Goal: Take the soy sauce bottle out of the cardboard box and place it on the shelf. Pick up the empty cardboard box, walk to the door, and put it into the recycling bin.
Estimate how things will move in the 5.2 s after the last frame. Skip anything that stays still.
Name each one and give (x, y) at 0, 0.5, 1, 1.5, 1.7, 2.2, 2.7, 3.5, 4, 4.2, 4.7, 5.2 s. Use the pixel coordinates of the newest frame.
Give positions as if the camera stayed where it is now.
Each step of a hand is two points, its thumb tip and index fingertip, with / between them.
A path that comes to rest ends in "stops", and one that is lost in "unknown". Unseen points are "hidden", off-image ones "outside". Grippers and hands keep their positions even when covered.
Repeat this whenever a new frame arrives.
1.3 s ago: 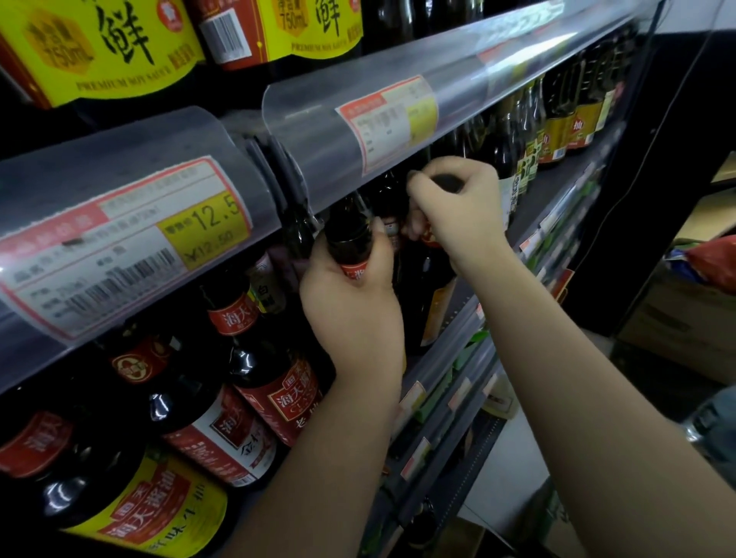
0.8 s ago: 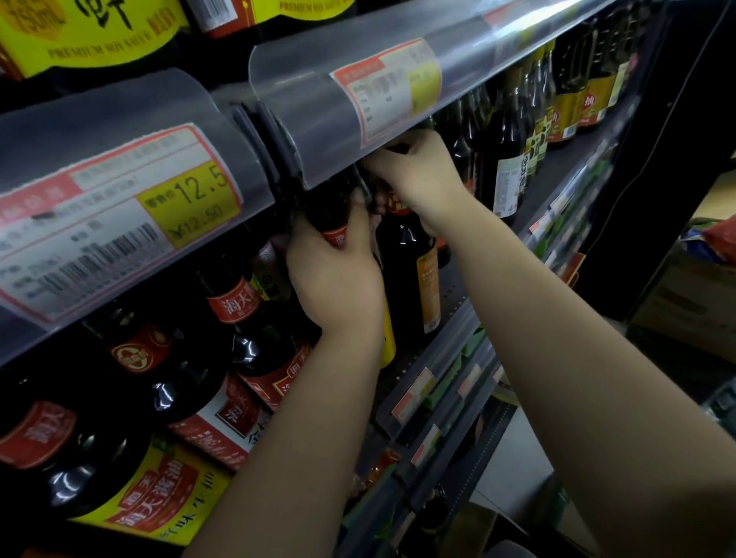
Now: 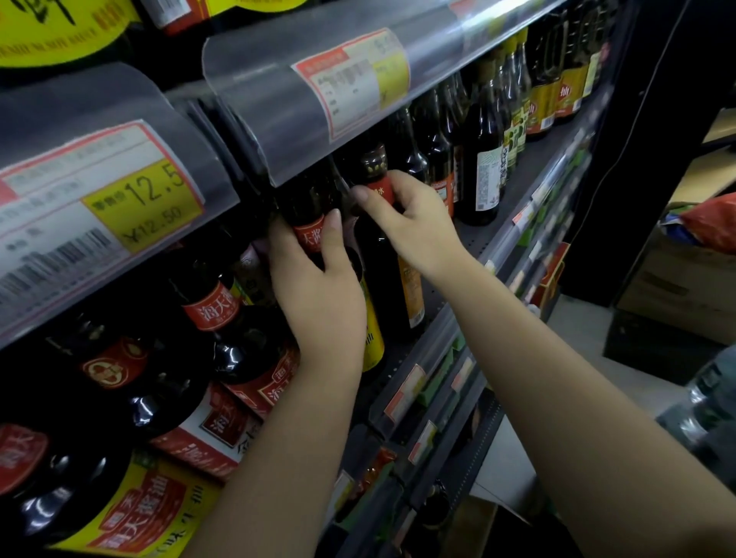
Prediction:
open brown cardboard box: (489, 532) (489, 532) (489, 532) (489, 532) (489, 532) (489, 532) (489, 532) (489, 532) (489, 532) (489, 532) outside outside
left hand: (331, 207)/(301, 202) (324, 210)/(306, 204) (324, 209)/(301, 203) (326, 210)/(303, 206) (332, 214)/(297, 206) (361, 251)/(271, 224) (535, 396)/(537, 367) outside/(534, 538) outside/(479, 543) outside/(477, 537) outside/(480, 541) outside/(482, 523)
right hand: (356, 188)/(369, 200) (342, 194)/(354, 213) (348, 201)/(345, 195) (344, 197)/(350, 175) (356, 202)/(355, 179) (392, 216)/(398, 188) (583, 369)/(584, 364) outside outside outside outside outside

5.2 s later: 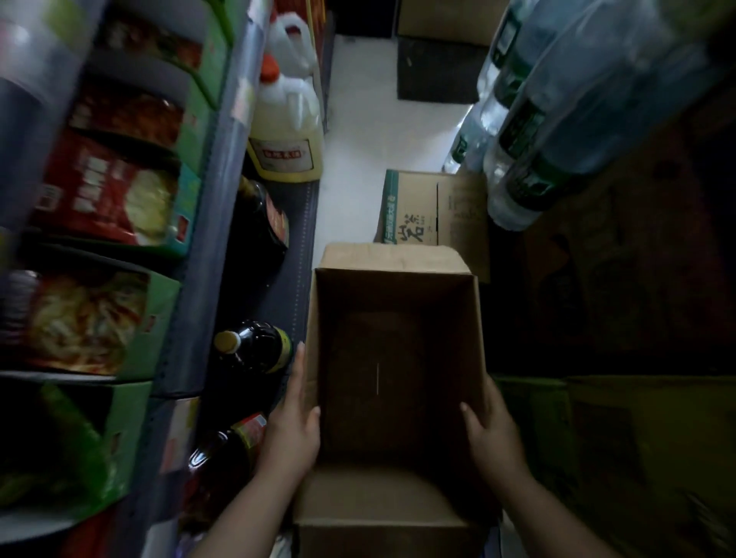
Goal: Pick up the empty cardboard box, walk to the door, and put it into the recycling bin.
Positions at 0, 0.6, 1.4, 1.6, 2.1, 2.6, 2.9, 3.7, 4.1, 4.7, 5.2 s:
open brown cardboard box: (396, 391) (396, 358) hidden outside outside outside outside outside outside outside outside
left hand: (322, 406)/(302, 343) (257, 362)/(186, 233) unknown
right hand: (462, 399)/(476, 367) (535, 348)/(623, 229) unknown

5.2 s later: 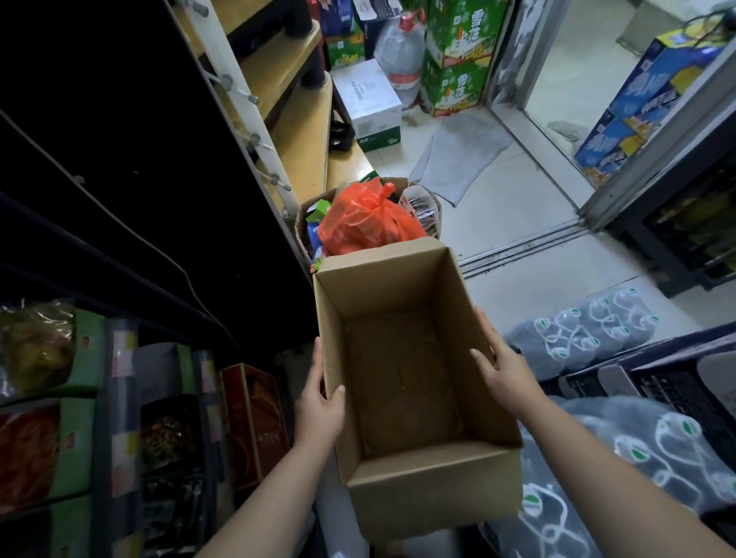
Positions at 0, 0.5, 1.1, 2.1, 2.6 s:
open brown cardboard box: (411, 383) (401, 396) (423, 326) (434, 350) (432, 353)
left hand: (343, 385)/(317, 331) (327, 385)/(302, 336) (374, 307)/(378, 262) (415, 319)/(429, 300) (412, 321)/(427, 304)
right hand: (472, 353)/(475, 306) (467, 370)/(473, 324) (484, 331)/(504, 300) (463, 377)/(488, 368) (448, 383)/(473, 382)

